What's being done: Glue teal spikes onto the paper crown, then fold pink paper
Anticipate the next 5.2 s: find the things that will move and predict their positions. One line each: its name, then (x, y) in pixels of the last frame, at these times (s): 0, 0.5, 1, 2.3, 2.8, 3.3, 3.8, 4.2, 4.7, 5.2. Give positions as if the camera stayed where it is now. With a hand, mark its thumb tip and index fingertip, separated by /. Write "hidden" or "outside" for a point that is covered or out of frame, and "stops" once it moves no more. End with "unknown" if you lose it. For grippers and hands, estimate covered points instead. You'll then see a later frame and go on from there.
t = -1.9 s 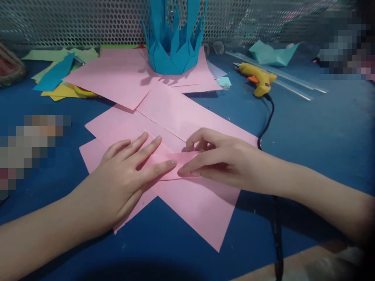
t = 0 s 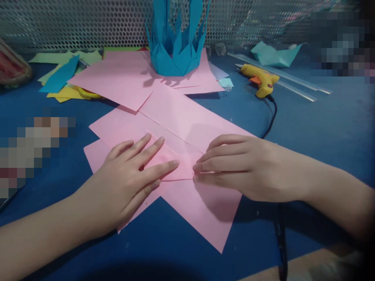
folded pink paper sheet: (171, 162) (171, 162) (168, 161) (163, 189) (163, 187) (165, 197) (165, 201) (159, 195) (164, 184) (160, 183)
left hand: (154, 175)/(176, 164) (154, 176)/(177, 163) (155, 174)/(175, 160) (166, 180)/(165, 155) (158, 174)/(164, 169) (165, 181)/(158, 203) (161, 181)/(146, 212) (151, 172)/(162, 182) (146, 204)/(170, 216) (128, 198)/(142, 212)
right hand: (216, 176)/(197, 189) (211, 183)/(187, 182) (193, 185)/(170, 180) (188, 169)/(175, 159) (180, 181)/(164, 163) (175, 181)/(165, 191) (173, 182)/(164, 188) (175, 175)/(176, 177) (186, 197)/(185, 211) (206, 160)/(207, 176)

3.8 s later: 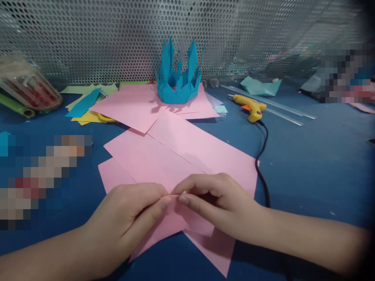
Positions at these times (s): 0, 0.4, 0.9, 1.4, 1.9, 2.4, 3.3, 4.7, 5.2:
folded pink paper sheet: (172, 215) (167, 210) (172, 199) (168, 197) (173, 195) (178, 186) (176, 209) (174, 217) (175, 222)
left hand: (169, 197)/(155, 227) (160, 188)/(170, 197) (155, 219)/(178, 227) (141, 211)/(154, 223) (148, 206)/(161, 211) (157, 197)/(167, 207) (161, 189)/(155, 192) (174, 194)/(175, 202) (170, 193)/(172, 204)
right hand: (179, 198)/(171, 204) (181, 191)/(181, 194) (191, 211)/(190, 222) (206, 178)/(207, 192) (197, 194)/(198, 191) unknown

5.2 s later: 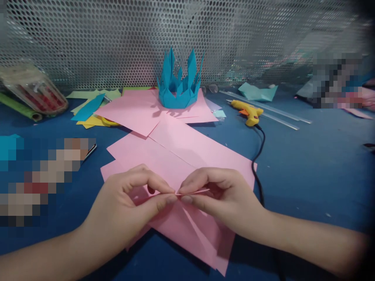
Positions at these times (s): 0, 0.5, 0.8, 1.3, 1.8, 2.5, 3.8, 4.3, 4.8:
folded pink paper sheet: (176, 219) (175, 212) (176, 212) (177, 218) (173, 207) (174, 199) (171, 195) (172, 195) (170, 189)
small pink paper strip: hidden (189, 189) (190, 188) (193, 192) (193, 191) (202, 181) (207, 176) (215, 175) (199, 166)
left hand: (172, 193)/(173, 203) (174, 194)/(171, 200) (174, 190)/(167, 200) (179, 207)/(177, 207) (176, 195)/(170, 202) (170, 187)/(157, 197) (168, 189)/(148, 201) (165, 189)/(148, 200) (160, 183)/(147, 195)
right hand: (180, 200)/(182, 198) (182, 192)/(182, 192) (182, 191)/(185, 193) (181, 197)/(184, 196) (183, 191)/(190, 192) (193, 167)/(219, 185) (200, 168)/(226, 186) (210, 166)/(232, 185) (204, 164)/(217, 171)

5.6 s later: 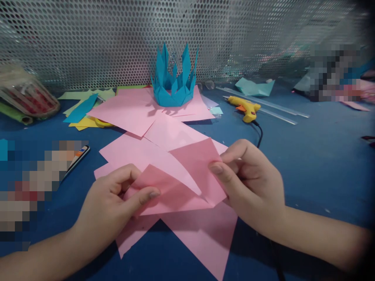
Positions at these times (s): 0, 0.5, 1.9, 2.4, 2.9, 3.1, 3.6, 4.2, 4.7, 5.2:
folded pink paper sheet: (164, 193) (161, 192) (164, 202) (164, 188) (167, 178) (170, 182) (174, 189) (168, 180) (165, 175) (162, 183)
small pink paper strip: (202, 166) (207, 161) (226, 117) (227, 118) (228, 115) (255, 102) (228, 107) (150, 121) (86, 132) (86, 132)
left hand: (154, 186)/(140, 200) (155, 183)/(141, 200) (149, 174)/(151, 166) (155, 185)/(154, 166) (153, 184)/(158, 158) (157, 185)/(161, 163) (156, 186)/(166, 183) (154, 190)/(157, 164) (150, 183)/(156, 157) (152, 188)/(161, 170)
right hand: (208, 161)/(224, 175) (211, 150)/(226, 167) (227, 124)/(222, 123) (223, 128)/(225, 131) (234, 119)/(233, 122) (275, 102)/(274, 99) (243, 109)/(238, 113) unknown

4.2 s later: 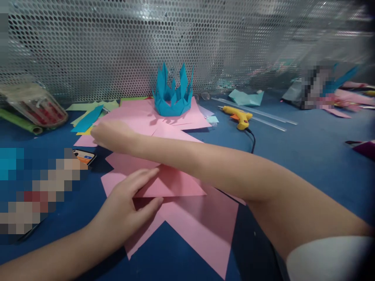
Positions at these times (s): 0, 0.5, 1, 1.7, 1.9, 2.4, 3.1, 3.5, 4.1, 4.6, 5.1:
folded pink paper sheet: (171, 184) (169, 179) (167, 185) (176, 206) (176, 211) (179, 196) (177, 195) (175, 190) stops
small pink paper strip: (153, 130) (95, 141) stops
left hand: (158, 193)/(160, 169) (155, 186)/(160, 163) (157, 191)/(165, 173) (146, 209)/(163, 214) (153, 211)/(171, 214) (168, 207)/(175, 208) (156, 203)/(174, 206) (154, 213)/(172, 206) (150, 222)/(171, 206) (153, 217)/(172, 203) (155, 220)/(174, 204)

